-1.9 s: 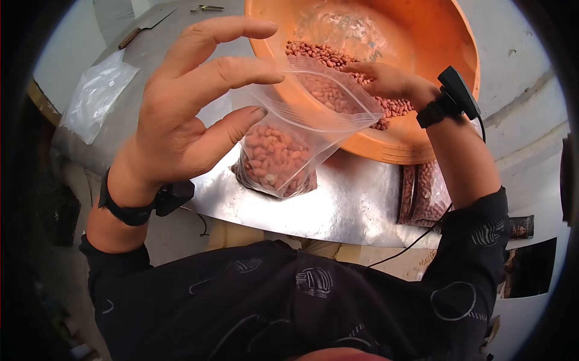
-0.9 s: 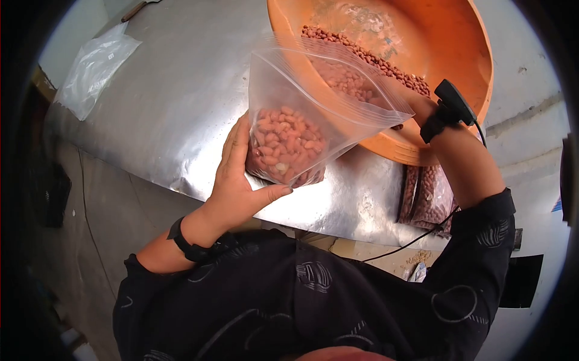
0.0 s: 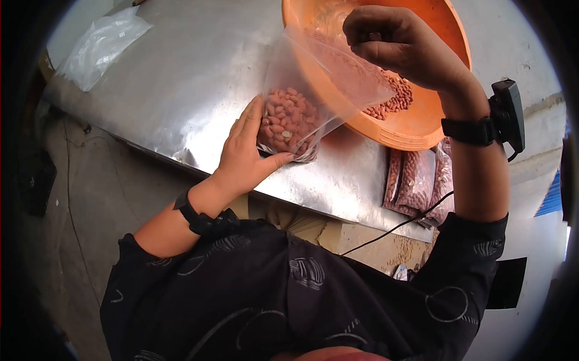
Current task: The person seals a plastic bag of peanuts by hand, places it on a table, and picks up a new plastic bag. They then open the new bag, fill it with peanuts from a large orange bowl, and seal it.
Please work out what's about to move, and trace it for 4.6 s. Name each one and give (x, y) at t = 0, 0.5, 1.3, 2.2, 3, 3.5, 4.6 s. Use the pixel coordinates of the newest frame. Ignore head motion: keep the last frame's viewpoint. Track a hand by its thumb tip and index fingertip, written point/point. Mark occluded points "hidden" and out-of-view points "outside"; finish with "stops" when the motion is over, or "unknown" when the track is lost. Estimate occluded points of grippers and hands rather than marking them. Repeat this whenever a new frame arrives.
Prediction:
right hand: (352, 49)/(348, 41) (322, 77)/(313, 64) (368, 90)/(371, 92) (353, 90)/(358, 97) (337, 60)/(331, 56) (365, 79)/(360, 77) (368, 61)/(364, 59)

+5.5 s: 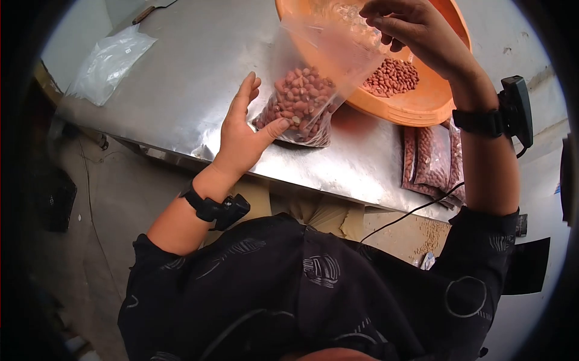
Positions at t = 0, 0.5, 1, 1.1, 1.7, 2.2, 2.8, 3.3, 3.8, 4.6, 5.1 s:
clear zip bag filled with peanuts: (309, 88) (308, 91) (313, 90) (313, 90) (373, 138) stops
left hand: (286, 121)/(250, 75) (287, 36)/(287, 32) (279, 20)/(278, 16) (279, 10)/outside (422, 118)/(435, 97) (424, 119)/(421, 107) (422, 119)/(419, 108) (420, 117)/(416, 104) (419, 119)/(413, 105) (420, 114)/(417, 103) (421, 113)/(420, 103)
right hand: (375, 25)/(363, 18) (375, 63)/(369, 59) (377, 64)/(372, 64) (384, 70)/(379, 70) (431, 125)/(427, 123) stops

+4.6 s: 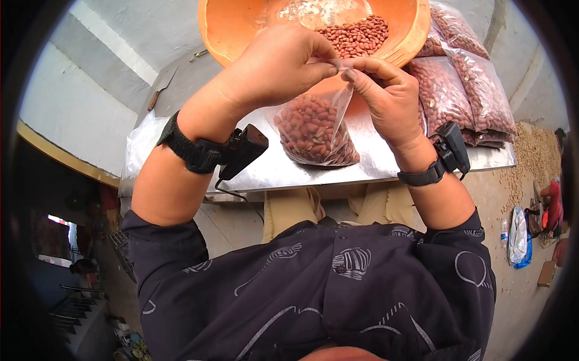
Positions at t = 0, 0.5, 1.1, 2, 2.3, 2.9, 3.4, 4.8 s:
clear zip bag filled with peanuts: (313, 116) (313, 119) (314, 117) (301, 119) (300, 120) (297, 119) (296, 117) (282, 111)
left hand: (329, 67)/(326, 59) (329, 65)/(327, 57) (327, 69)/(322, 59) (312, 74)/(309, 67) (317, 77)/(311, 72) (298, 82)/(293, 73) (272, 85)/(268, 77) (229, 97)/(228, 92)
right hand: (348, 73)/(343, 65) (348, 71)/(345, 66) (351, 71)/(345, 67) (336, 69)/(337, 68) (338, 70)/(337, 68) (338, 73)/(338, 71) (339, 75)/(340, 70) (332, 58)/(333, 54)

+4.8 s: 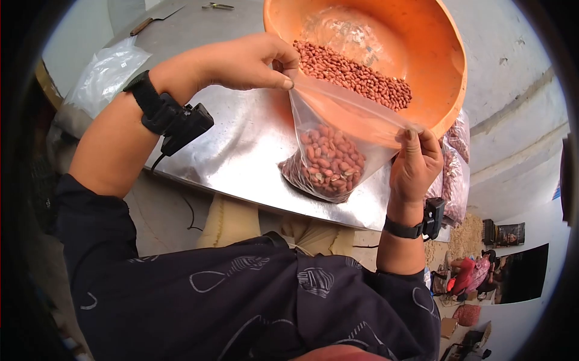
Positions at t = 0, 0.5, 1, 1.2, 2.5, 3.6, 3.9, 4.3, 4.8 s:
clear zip bag filled with peanuts: (337, 143) (338, 145) (343, 150) (343, 152) (328, 146) (217, 116) (210, 71) (221, 76) (219, 60)
left hand: (285, 88)/(281, 80) (328, 98)/(329, 93) (329, 101)/(327, 102) (332, 103)/(329, 104) (330, 199)/(323, 149) (208, 127)/(210, 104) (204, 65)/(204, 58) (222, 73)/(223, 46) (200, 79)/(224, 68)
right hand: (409, 131)/(408, 125) (388, 126)/(393, 116) (405, 135)/(401, 133) (410, 143)/(406, 142) (334, 203)/(367, 167) (360, 194)/(363, 179) (360, 192)/(362, 179) (358, 194)/(359, 180) (357, 195)/(356, 184)

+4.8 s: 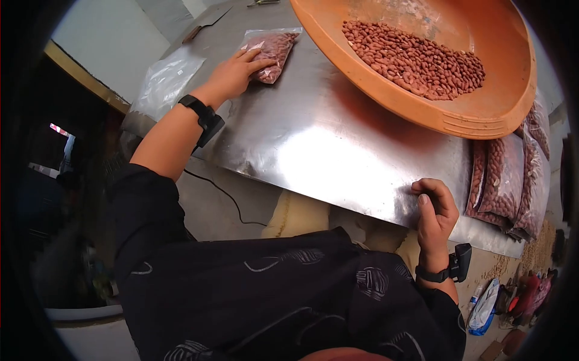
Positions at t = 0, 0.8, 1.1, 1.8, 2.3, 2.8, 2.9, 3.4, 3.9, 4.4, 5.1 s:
clear plastic zip bag: hidden (179, 70) (192, 65) (334, 163) (353, 171) (359, 173) (355, 174) (354, 169) (361, 164) (368, 171) (359, 169)
left hand: (251, 76)/(273, 61) (178, 86)/(174, 88) (182, 85)/(183, 81) (317, 189)/(327, 178) (327, 219)/(342, 191) (269, 129)/(272, 116) (284, 118)/(285, 109) (304, 100)/(310, 100) (297, 103)/(290, 85) (291, 175)/(295, 136) (294, 165)/(303, 151)
right hand: (422, 197)/(422, 183) (422, 195)/(419, 181) (424, 197)/(421, 184) (393, 207)/(403, 175) (402, 188)/(401, 177) (427, 188)/(424, 181) (423, 190)/(419, 183) (407, 195)/(407, 190) (421, 192)/(417, 185) (423, 189)/(421, 183) (408, 192)/(404, 187)

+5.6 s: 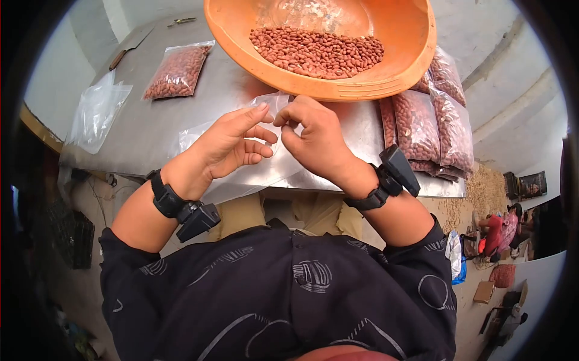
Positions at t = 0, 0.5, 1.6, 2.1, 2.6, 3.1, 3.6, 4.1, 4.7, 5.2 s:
clear plastic zip bag: (242, 153) (216, 127) (208, 122) (206, 127) (215, 129) (215, 132) (218, 131) (222, 127) (219, 124) (217, 128)
left hand: (266, 106)/(273, 123) (207, 115)/(211, 118) (224, 115)/(226, 109) (226, 117)/(228, 106) (233, 110)/(236, 105) (230, 108)/(232, 106) (242, 105)/(241, 103) (234, 111)/(237, 109) (231, 112)/(235, 109) (229, 109)/(233, 107)
right hand: (287, 127)/(281, 124) (252, 168)/(232, 148) (272, 52)/(263, 44) (302, 61)/(299, 56) (328, 50)/(325, 50) (272, 57)/(271, 61) (243, 106)/(240, 108) (314, 32)/(319, 31) (327, 47)/(338, 43) (314, 63)/(315, 61)

